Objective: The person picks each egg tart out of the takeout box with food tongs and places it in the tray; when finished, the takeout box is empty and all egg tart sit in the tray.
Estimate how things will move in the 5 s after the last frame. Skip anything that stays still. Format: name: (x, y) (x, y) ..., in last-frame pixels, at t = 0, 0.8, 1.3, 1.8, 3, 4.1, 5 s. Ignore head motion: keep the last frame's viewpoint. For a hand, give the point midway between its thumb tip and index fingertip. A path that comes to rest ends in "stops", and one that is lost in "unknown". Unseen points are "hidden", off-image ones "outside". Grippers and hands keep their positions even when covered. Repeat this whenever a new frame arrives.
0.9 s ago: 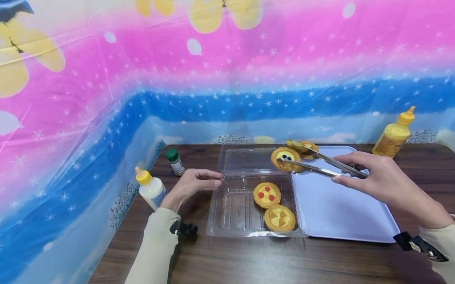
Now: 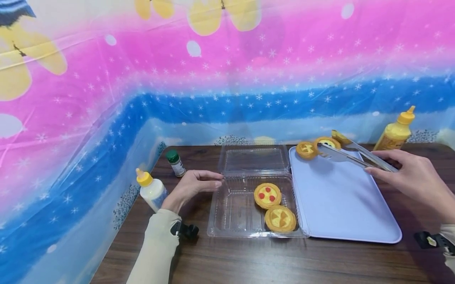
metal food tongs: (357, 155) (365, 157) (365, 158) (366, 157) (332, 160) (303, 181) (292, 194)
egg tart with blueberries: (328, 147) (340, 148) stops
right hand: (357, 161) (366, 163) (367, 165) (367, 162) (335, 163) (302, 184) (294, 196)

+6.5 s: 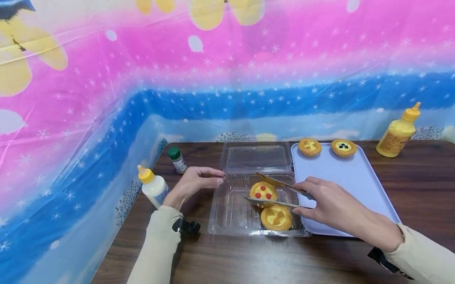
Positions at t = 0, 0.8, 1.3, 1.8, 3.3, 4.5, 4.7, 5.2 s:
metal food tongs: (283, 193) (283, 194) (288, 187) (304, 175) (335, 162) (337, 163) (336, 162) (328, 171)
egg tart with red berries: (263, 194) (263, 193) (264, 186) (277, 171) (311, 157) (312, 166) stops
right hand: (285, 198) (286, 196) (291, 190) (306, 180) (336, 169) (338, 170) (336, 170) (330, 174)

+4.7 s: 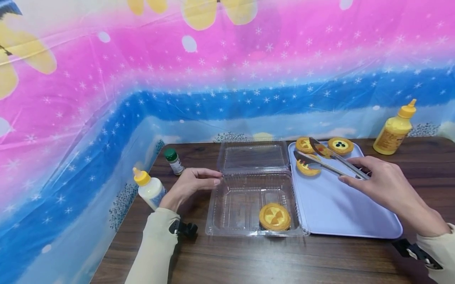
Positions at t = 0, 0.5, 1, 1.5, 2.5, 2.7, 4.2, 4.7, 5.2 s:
metal food tongs: (333, 161) (325, 170) (311, 187) (306, 198) (301, 202) (301, 203) (312, 186) (331, 174) (355, 165)
egg tart with orange fruit wedges: (274, 217) (274, 217) (274, 217) (274, 217) (274, 217) (274, 216) (275, 188) (293, 174) (318, 164)
right hand: (333, 169) (326, 173) (312, 186) (304, 195) (301, 198) (300, 199) (314, 185) (335, 175) (361, 168)

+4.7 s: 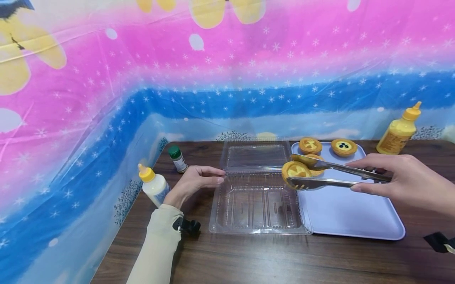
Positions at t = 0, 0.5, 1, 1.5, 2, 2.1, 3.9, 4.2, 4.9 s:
metal food tongs: (336, 174) (359, 166) (371, 166) (376, 167) (378, 168) (378, 168) hidden (420, 165) (422, 171)
egg tart with orange fruit wedges: (296, 174) (322, 164) (338, 163) (344, 164) stops
right hand: (340, 175) (365, 169) (376, 169) (380, 171) stops

